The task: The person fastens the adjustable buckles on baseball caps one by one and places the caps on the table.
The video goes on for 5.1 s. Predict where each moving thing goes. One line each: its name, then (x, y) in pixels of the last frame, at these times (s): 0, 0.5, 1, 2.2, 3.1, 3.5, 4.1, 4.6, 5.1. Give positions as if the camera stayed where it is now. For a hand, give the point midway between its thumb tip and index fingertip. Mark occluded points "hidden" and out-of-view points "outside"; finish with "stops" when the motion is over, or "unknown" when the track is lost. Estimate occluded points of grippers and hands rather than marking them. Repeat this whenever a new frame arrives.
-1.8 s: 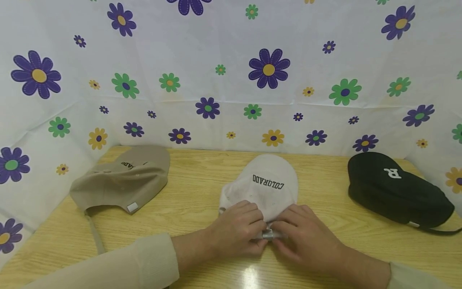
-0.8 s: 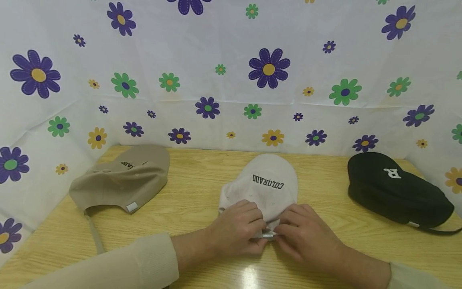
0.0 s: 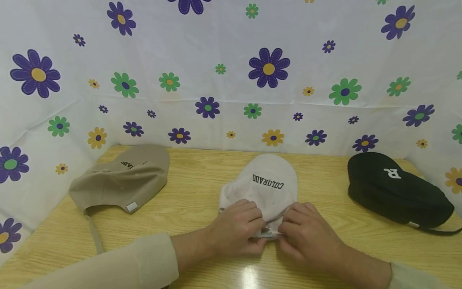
right hand: (270, 230) (271, 229) (275, 229) (262, 224) (265, 225) (268, 225) (269, 225) stops

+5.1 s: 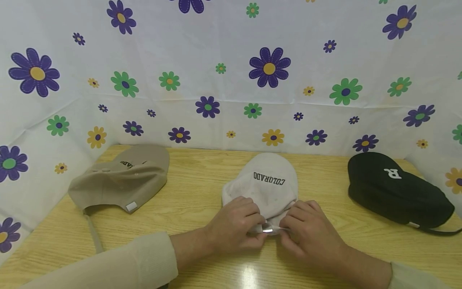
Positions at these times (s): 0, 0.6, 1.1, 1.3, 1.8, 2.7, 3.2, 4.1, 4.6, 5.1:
right hand: (272, 225) (273, 225) (268, 224) (263, 224) (263, 227) (267, 225) (270, 224) (272, 221) (260, 227) (261, 230)

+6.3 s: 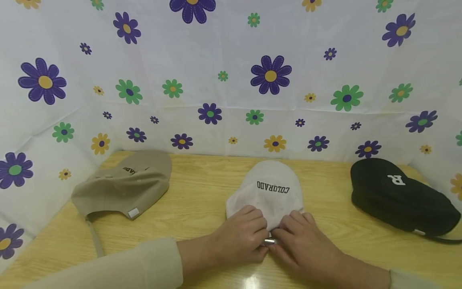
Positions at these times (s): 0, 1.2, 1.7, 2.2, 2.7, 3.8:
white COLORADO baseball cap: (266, 200) (267, 197) (267, 198) (282, 197) (308, 194) (343, 189)
black baseball cap with white R: (401, 199) (401, 199) (401, 199) (401, 199) (401, 199) (427, 196)
left hand: (256, 235) (263, 230) (259, 232) (237, 228) (212, 217) (146, 209)
right hand: (261, 235) (264, 228) (264, 227) (279, 224) (301, 220) (332, 214)

